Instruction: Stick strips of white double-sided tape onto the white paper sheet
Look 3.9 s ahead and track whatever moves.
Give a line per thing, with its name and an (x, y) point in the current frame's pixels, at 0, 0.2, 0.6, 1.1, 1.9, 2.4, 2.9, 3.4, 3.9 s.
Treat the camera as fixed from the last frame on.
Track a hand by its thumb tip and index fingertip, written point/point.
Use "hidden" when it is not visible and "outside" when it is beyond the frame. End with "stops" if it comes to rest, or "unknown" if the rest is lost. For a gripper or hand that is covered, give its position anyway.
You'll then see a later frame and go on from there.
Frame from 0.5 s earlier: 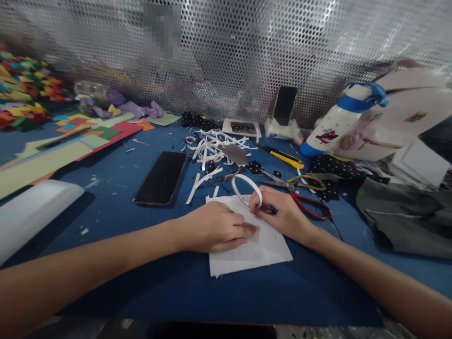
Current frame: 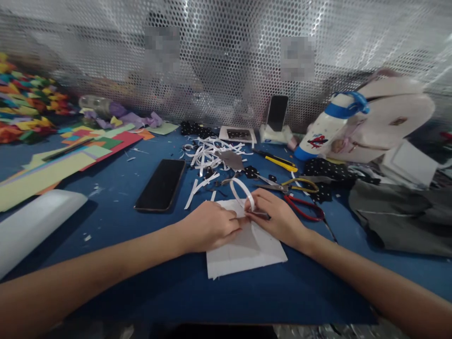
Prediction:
white double-sided tape roll: (242, 195) (245, 194) (249, 192) (248, 193) (246, 193) (249, 192) (248, 191) (237, 180) (242, 183)
scissors with red and yellow handles: (292, 193) (292, 193) (292, 193) (297, 192) (322, 215) (294, 222) (287, 216) (309, 202) (309, 204)
left hand: (240, 232)/(249, 223) (238, 235)/(251, 229) (245, 216)/(260, 213) (258, 220)/(280, 209) (247, 208)/(270, 201) (245, 212)/(275, 200) (252, 217)/(276, 192) (253, 217)/(265, 179) (253, 224)/(272, 188)
right hand: (249, 212)/(248, 212) (251, 213)/(252, 210) (293, 208)/(290, 196) (317, 211)/(307, 199) (325, 224)/(329, 218) (297, 226)/(296, 218) (296, 224)/(290, 207) (310, 214)/(310, 197) (262, 240)/(246, 217)

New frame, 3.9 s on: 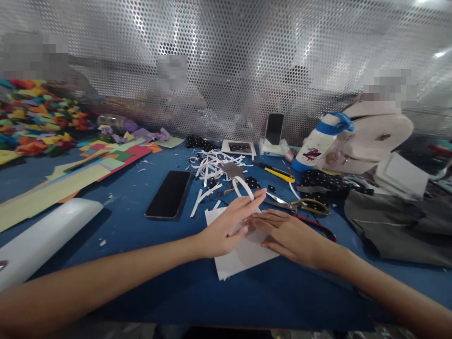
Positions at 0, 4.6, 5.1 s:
left hand: (253, 229)/(268, 196) (224, 180)/(237, 169) (228, 182)/(241, 171)

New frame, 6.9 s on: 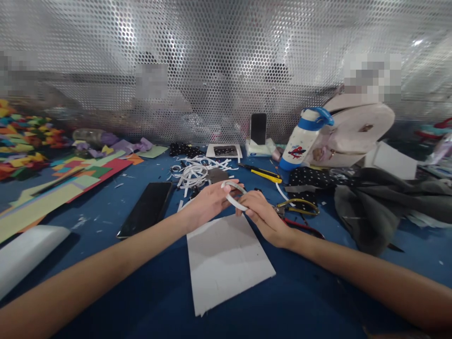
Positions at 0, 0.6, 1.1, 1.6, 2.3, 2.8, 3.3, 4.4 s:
left hand: (231, 185)/(243, 183) (231, 186)/(232, 174) (238, 201)/(240, 183) (234, 188)/(242, 185) (236, 194)/(238, 178) (224, 180)/(237, 181) (240, 201)/(237, 178) (247, 216)/(233, 186)
right hand: (247, 210)/(239, 219) (242, 209)/(234, 215) (241, 218)/(232, 214) (243, 212)/(234, 214) (246, 210)/(232, 212) (242, 217)/(227, 215) (242, 214)/(236, 223) (251, 222)/(250, 228)

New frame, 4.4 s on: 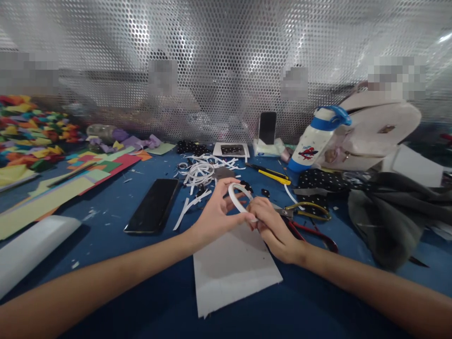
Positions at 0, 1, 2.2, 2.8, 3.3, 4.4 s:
white double-sided tape roll: (242, 200) (241, 201) (240, 200) (238, 195) (247, 190) (241, 196)
left hand: (255, 218)/(241, 186) (255, 220)/(241, 187) (253, 219)/(240, 186) (244, 199)/(238, 179) (246, 219)/(262, 193) (242, 215)/(233, 215)
right hand: (259, 224)/(258, 231) (258, 222)/(262, 227) (258, 224)/(258, 230) (255, 223)/(242, 221) (253, 205)/(245, 201) (245, 214)/(236, 207)

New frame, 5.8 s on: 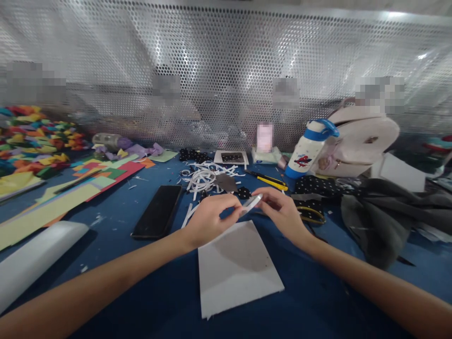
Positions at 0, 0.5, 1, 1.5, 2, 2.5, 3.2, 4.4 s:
white double-sided tape roll: (251, 204) (257, 181) (245, 178) (236, 185) (235, 193) (239, 191) (241, 187) (246, 189)
left hand: (242, 209)/(240, 217) (242, 210)/(240, 223) (238, 207)/(242, 216) (230, 239)/(236, 239) (234, 219)/(234, 219) (235, 212)/(233, 214) (238, 217)/(240, 223) (234, 236)/(237, 230)
right hand: (259, 201)/(253, 195) (255, 193)/(255, 182) (245, 184)/(250, 167) (241, 193)/(244, 182) (234, 209)/(238, 178) (239, 201)/(239, 196) (241, 197)/(239, 196) (240, 215)/(240, 200)

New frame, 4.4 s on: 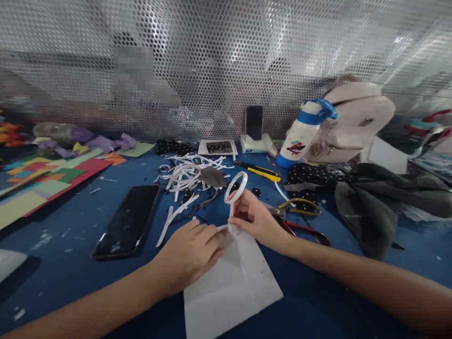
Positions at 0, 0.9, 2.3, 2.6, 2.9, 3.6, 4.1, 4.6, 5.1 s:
white double-sided tape roll: (236, 187) (233, 194) stops
left hand: (223, 247)/(228, 237) (221, 250)/(223, 246) (220, 250)/(227, 243) (220, 249)/(227, 242) (219, 248)/(228, 241) (220, 250)/(230, 239) (221, 251)/(232, 242) stops
right hand: (229, 221)/(229, 202) (230, 231)/(227, 210) (231, 229)/(224, 211) (231, 228)/(223, 210) (232, 231)/(223, 212) (232, 231)/(223, 213) (234, 232)/(226, 216) (235, 230)/(227, 217) (237, 227)/(230, 219)

